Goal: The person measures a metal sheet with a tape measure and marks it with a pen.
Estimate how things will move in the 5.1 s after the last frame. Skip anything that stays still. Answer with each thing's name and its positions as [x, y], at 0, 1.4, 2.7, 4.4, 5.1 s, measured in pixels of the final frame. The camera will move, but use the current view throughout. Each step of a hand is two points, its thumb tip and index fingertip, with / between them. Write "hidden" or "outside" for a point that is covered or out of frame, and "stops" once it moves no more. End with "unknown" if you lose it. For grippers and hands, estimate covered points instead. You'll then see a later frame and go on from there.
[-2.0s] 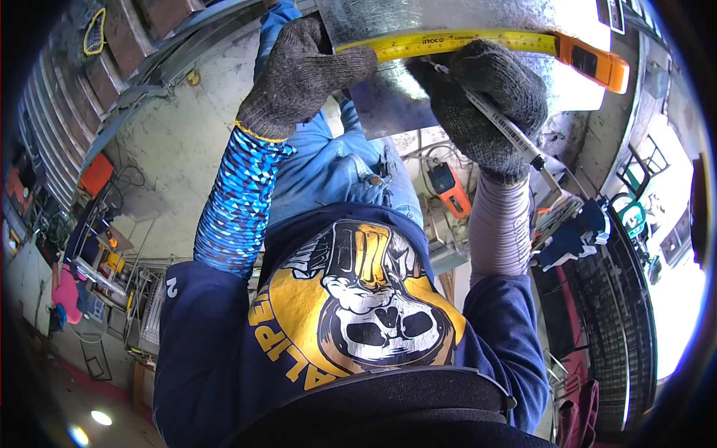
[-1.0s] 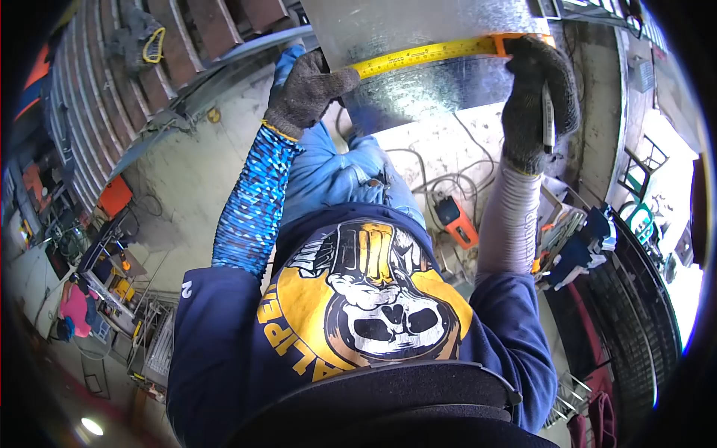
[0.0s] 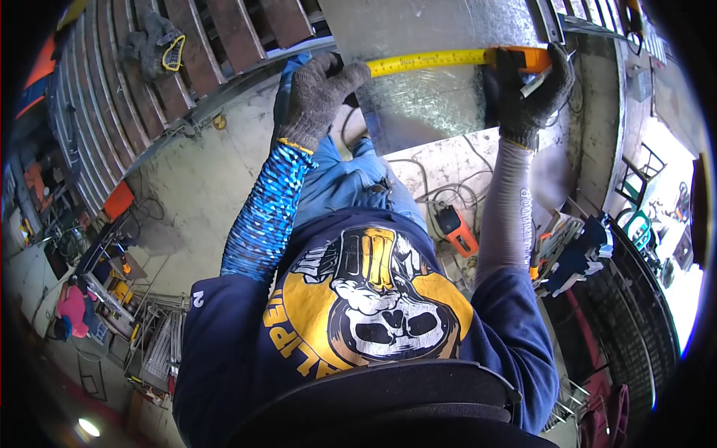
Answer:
orange tape measure with yellow blade: [527, 59] [531, 39] stops
white marker pen: hidden [546, 67] [478, 88] [468, 101] [470, 104]
left hand: [368, 73]/[360, 70] [371, 70]/[372, 64] [382, 77]/[381, 67] [375, 77]/[380, 72] [374, 79]/[378, 71]
right hand: [498, 52]/[550, 47] [502, 38]/[556, 28] [422, 73]/[446, 67] [410, 80]/[432, 74] [414, 85]/[436, 76]

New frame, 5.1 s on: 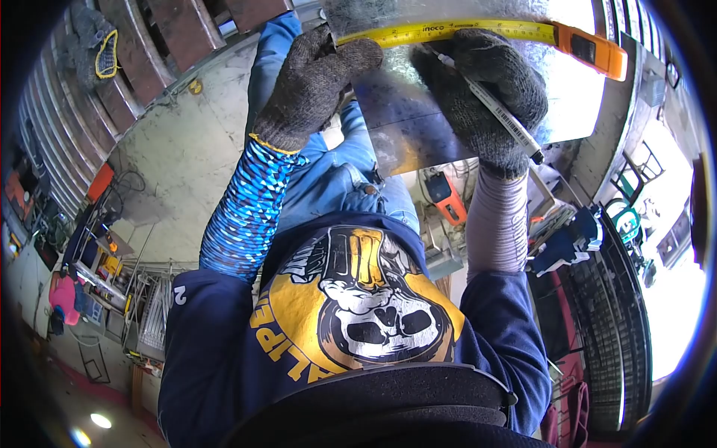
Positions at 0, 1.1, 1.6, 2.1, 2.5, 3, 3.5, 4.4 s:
orange tape measure with yellow blade: [584, 48] [586, 50] [587, 51] [574, 41] [571, 31] outside [539, 6] outside
white marker pen: [496, 110] [494, 114] [531, 113] [585, 72] [575, 58] [566, 3] [546, 39] [560, 35]
left hand: [368, 55]/[374, 43] [375, 62]/[376, 48] [370, 59]/[373, 47] [362, 37]/[372, 33] [332, 25]/[339, 22] outside/[331, 11] [301, 44]/[304, 36] [306, 23]/[307, 22]
right hand: [425, 71]/[456, 65] [422, 68]/[444, 62] [476, 63]/[499, 54] [536, 28]/[605, 34] [531, 12]/[599, 20] outside outside outside

